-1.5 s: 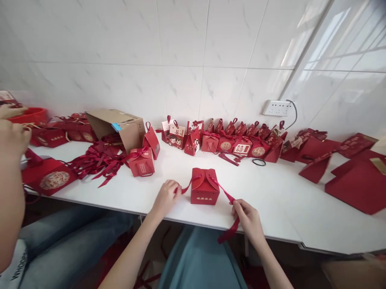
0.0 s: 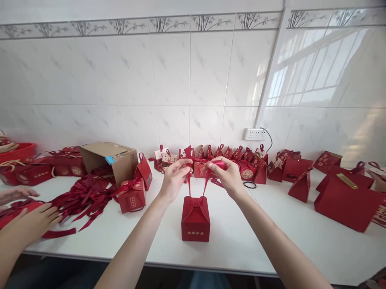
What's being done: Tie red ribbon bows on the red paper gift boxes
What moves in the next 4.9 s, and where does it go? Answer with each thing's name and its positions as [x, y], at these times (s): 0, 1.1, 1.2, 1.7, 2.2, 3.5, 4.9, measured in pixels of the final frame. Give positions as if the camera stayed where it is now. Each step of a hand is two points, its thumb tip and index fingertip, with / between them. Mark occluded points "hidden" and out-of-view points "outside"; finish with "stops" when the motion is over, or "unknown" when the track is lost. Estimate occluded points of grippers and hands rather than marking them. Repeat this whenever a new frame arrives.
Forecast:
red paper gift box: [196, 220] [198, 228] [199, 227] [192, 232] [199, 237] [206, 238] [206, 248]
red satin ribbon: [198, 166] [199, 171] [199, 172] [196, 187] [195, 192] [208, 226] [207, 239]
left hand: [189, 167]/[191, 162] [205, 164]/[204, 172] [202, 163]/[203, 167] [202, 171]/[205, 174] [197, 186]/[206, 189] [161, 213]/[161, 207] [190, 237]/[181, 254]
right hand: [207, 162]/[209, 165] [203, 156]/[204, 154] [205, 156]/[206, 159] [211, 176]/[197, 175] [197, 197]/[198, 190] [262, 244]/[261, 229] [229, 237]/[237, 251]

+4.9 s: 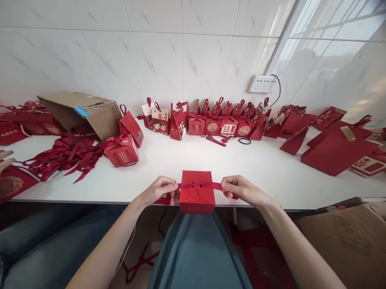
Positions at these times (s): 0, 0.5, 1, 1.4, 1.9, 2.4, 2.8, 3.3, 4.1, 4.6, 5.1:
red satin ribbon: [198, 185] [188, 182] [194, 176] [192, 176] [189, 177] [191, 177] [195, 178] [195, 177] [189, 179] [192, 178] [194, 178]
left hand: [181, 185]/[173, 198] [176, 192]/[177, 186] [190, 172]/[191, 177] [197, 165]/[195, 166] [188, 178]/[191, 180] [196, 179]/[197, 183] [195, 173]/[198, 180] [186, 171]/[188, 179] [184, 180]/[187, 179] [179, 178]/[182, 186] [178, 177]/[178, 186]
right hand: [219, 183]/[225, 193] [200, 172]/[199, 179] [196, 175]/[194, 171] [194, 176]/[198, 175] [196, 174]/[199, 176] [197, 175]/[197, 176] [199, 179]/[200, 179] [207, 176]/[204, 181] [201, 181]/[209, 190] [207, 179]/[214, 189] [212, 180]/[218, 190]

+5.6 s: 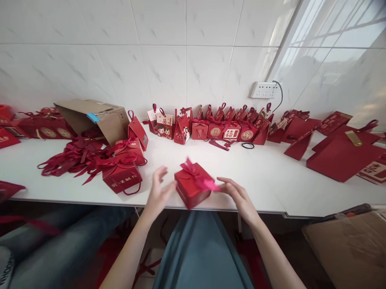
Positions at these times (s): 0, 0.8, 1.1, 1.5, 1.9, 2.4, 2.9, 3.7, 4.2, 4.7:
red paper gift box: [194, 185] [184, 189] [187, 190] [193, 190] [193, 190] [190, 187] [191, 187] stops
red satin ribbon: [198, 177] [186, 178] [187, 181] [194, 182] [193, 182] [192, 180] [192, 180] [193, 182] stops
left hand: [174, 183]/[165, 170] [165, 177]/[167, 184] [173, 192]/[172, 192] [174, 188]/[174, 189] [179, 188]/[178, 188] [184, 203]/[186, 201] [184, 201]/[184, 201] [183, 201]/[183, 202] [162, 177]/[164, 179] [180, 178]/[180, 178]
right hand: [229, 182]/[219, 179] [198, 185]/[203, 200] [197, 191]/[196, 209] [203, 211]/[202, 228] [212, 196]/[208, 214] [203, 203]/[207, 219] [192, 201]/[193, 217] [195, 207]/[203, 220] [208, 200]/[216, 170] [196, 197]/[211, 166]

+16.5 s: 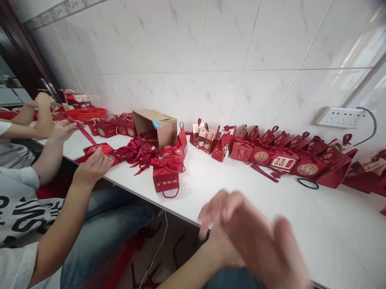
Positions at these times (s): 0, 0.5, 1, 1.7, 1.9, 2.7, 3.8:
red gift box with cord handle: [166, 177] [164, 174] [163, 173] [216, 203] [216, 198] [219, 201] [218, 203]

